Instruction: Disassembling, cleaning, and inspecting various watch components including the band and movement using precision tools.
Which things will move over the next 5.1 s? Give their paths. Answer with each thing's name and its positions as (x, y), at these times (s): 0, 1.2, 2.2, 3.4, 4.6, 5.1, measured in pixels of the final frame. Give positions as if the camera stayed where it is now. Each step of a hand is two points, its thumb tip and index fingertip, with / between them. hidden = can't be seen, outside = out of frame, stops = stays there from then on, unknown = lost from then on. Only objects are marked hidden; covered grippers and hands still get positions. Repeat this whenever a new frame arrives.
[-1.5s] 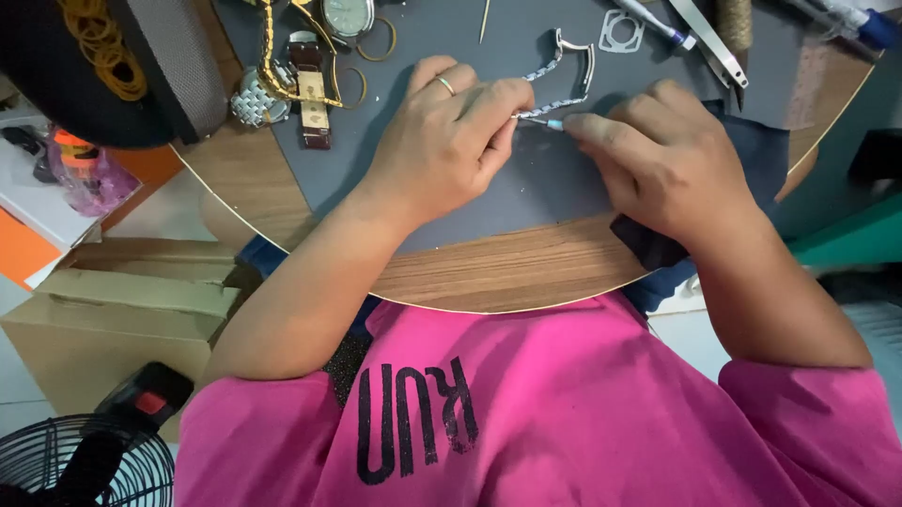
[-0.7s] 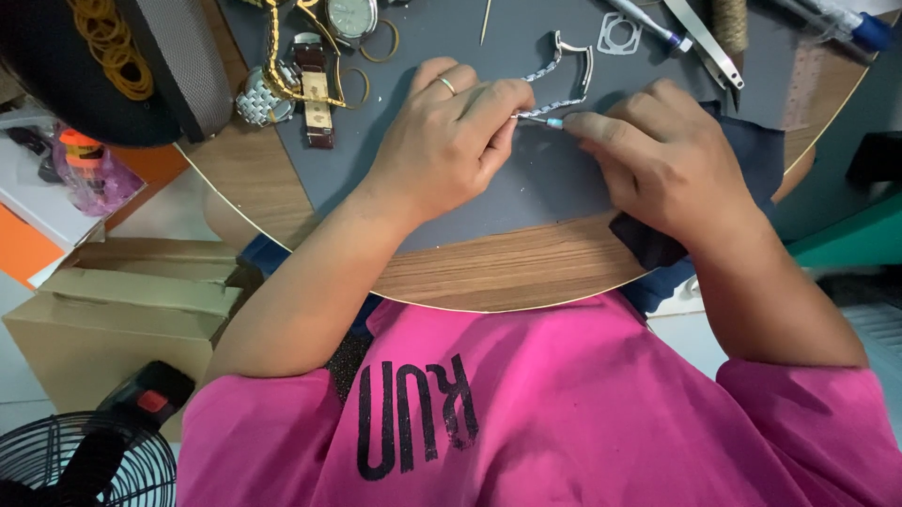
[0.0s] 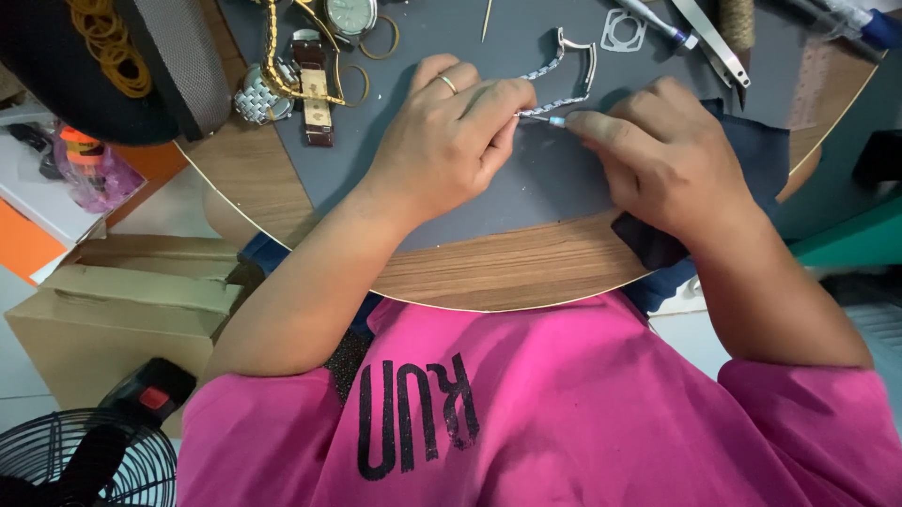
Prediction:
silver precision screwdriver with blue bands: (562, 123) (562, 118) (560, 113) (556, 110) (590, 124) (594, 103)
right hand: (597, 135)/(568, 117) (603, 135)/(570, 116) (602, 134)/(564, 108) (601, 128)/(566, 108) (611, 137)/(567, 108) (577, 103)/(587, 84)

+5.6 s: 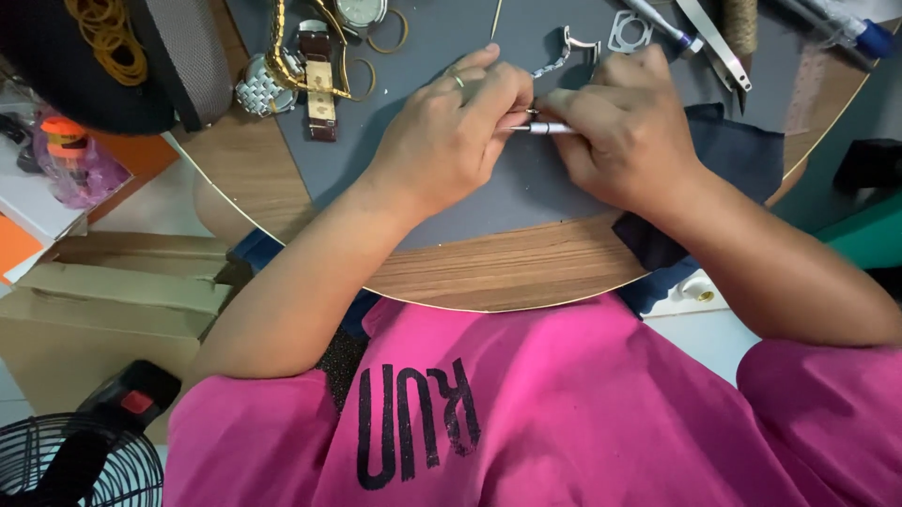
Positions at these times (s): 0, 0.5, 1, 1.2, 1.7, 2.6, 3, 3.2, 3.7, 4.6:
silver precision screwdriver with blue bands: (558, 128) (557, 125) (557, 118) (556, 118) (552, 115) (549, 115) (548, 113) (551, 111) (576, 116) (628, 126)
left hand: (515, 111)/(518, 96) (513, 112)/(512, 101) (508, 120)/(532, 82) (492, 126)/(510, 94) (500, 107)/(505, 99) (506, 97)/(509, 97) (507, 97)/(513, 97) stops
right hand: (561, 117)/(542, 103) (555, 117)/(542, 103) (555, 109)/(546, 101) (554, 111)/(545, 99) (548, 112)/(538, 97) (548, 107)/(531, 96) (553, 109)/(535, 97) (555, 106)/(541, 98) (630, 90)/(651, 27) (578, 129)/(587, 111)

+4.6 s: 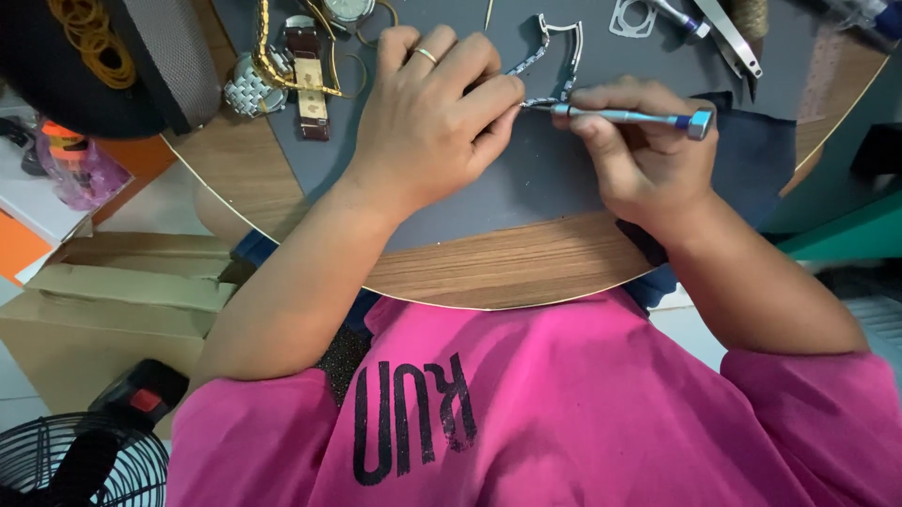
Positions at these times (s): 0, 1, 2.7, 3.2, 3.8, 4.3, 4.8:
pink and silver link watch: (548, 68) (546, 75) hidden (546, 69) (536, 64) (537, 59) (526, 134)
silver precision screwdriver with blue bands: (624, 117) (615, 131) (607, 128) (608, 128) (568, 110) (565, 109) (597, 129)
right hand: (573, 120)/(581, 102) (571, 131)/(572, 118) (563, 128)/(559, 116) (551, 129)/(549, 113) (551, 104)/(544, 111) (544, 101)/(544, 106) (545, 145)/(566, 138)

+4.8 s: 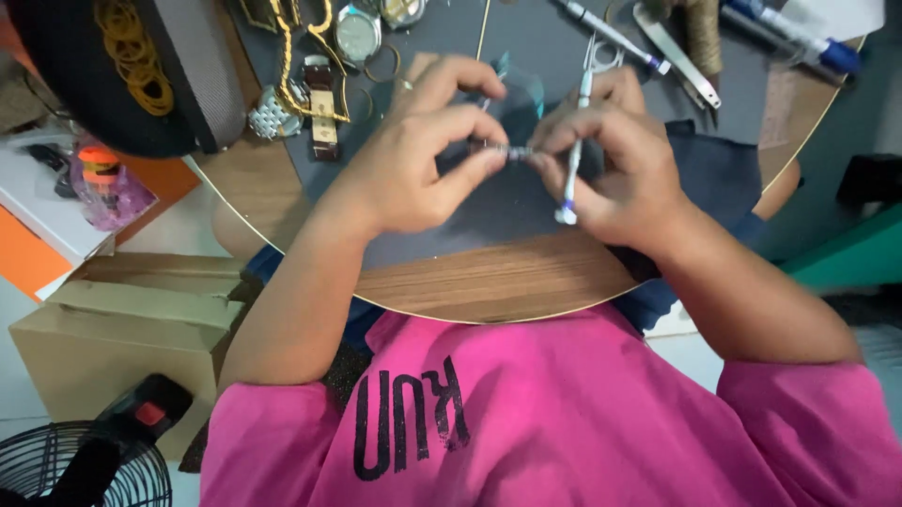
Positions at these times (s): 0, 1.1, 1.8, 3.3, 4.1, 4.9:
pink and silver link watch: (516, 146) (524, 213) (465, 166) (496, 175) (516, 155) (552, 110)
silver precision screwdriver with blue bands: (578, 141) (633, 152) (581, 128) (580, 90) stops
left hand: (496, 157)/(496, 149) (499, 239)/(528, 191) (449, 165)/(486, 149) (428, 149)/(438, 199) (498, 172)/(528, 63) (507, 181)/(533, 123)
right hand: (534, 156)/(552, 149) (595, 184)/(589, 146) (599, 133)/(571, 94) (545, 213)/(570, 174) (525, 180)/(537, 159) (573, 138)/(571, 126)

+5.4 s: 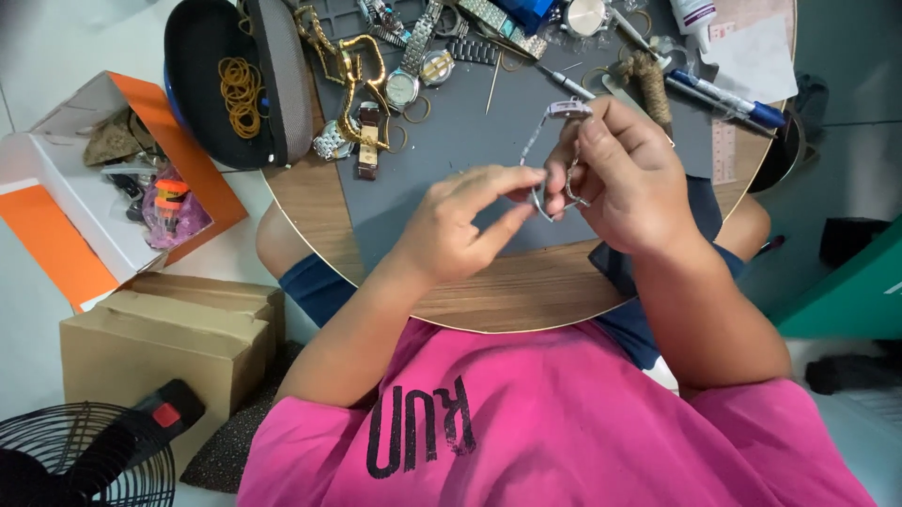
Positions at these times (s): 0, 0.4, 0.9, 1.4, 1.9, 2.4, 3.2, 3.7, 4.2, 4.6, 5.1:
pink and silver link watch: (555, 141) (547, 137) (549, 137) (542, 150) (538, 161) outside outside stops
small gold and silver watch: (435, 66) (435, 66) (435, 66) (435, 66) (435, 66) (435, 66) (435, 66) (446, 32) (497, 76) (508, 97) (499, 87)
left hand: (525, 210)/(535, 177) (510, 190)/(504, 183) (509, 194)/(526, 173) (523, 186)/(520, 188) (522, 197)/(512, 201) (365, 22)/(354, 22) (446, 62)/(435, 21) (451, 60)/(435, 28) (496, 91)/(493, 74) (514, 110)/(529, 86) (516, 109)/(529, 90)
right hand: (593, 121)/(573, 138) (575, 165)/(569, 119) (545, 176)/(562, 120) (535, 184)/(553, 144) (531, 198)/(548, 156) (539, 214)/(534, 201) (551, 210)/(543, 199) (560, 200)/(560, 186) (536, 201)/(534, 198) (527, 195)/(523, 191) (529, 206)/(527, 199)

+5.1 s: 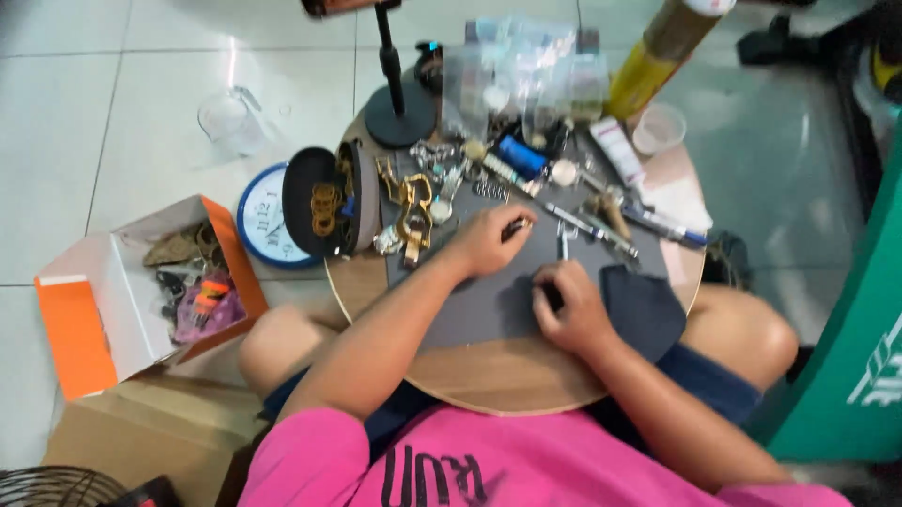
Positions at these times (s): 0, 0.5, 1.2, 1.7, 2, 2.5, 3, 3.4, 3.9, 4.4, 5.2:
small gold and silver watch: (516, 225) (516, 221) (522, 210) (516, 180) (526, 160) (529, 167) (533, 173) (535, 172) (532, 169) (535, 173) (535, 165)
left hand: (527, 236)/(534, 227) (526, 226)/(532, 222) (525, 218)/(537, 208) (511, 188)/(519, 162) (515, 178)/(525, 153) (520, 180)/(529, 157) (528, 187)/(534, 162) (530, 190)/(536, 166) (528, 184)/(532, 162) (534, 187)/(533, 161) (534, 169)/(537, 158)
right hand: (537, 293)/(536, 286) (539, 286)/(538, 281) (546, 277)/(547, 275) (531, 199)/(533, 184) (533, 179)/(539, 158) (531, 184)/(536, 162) (538, 183)/(544, 162) (539, 186)/(544, 162) (536, 185)/(544, 157) (533, 187)/(541, 167) (540, 183)/(541, 172)

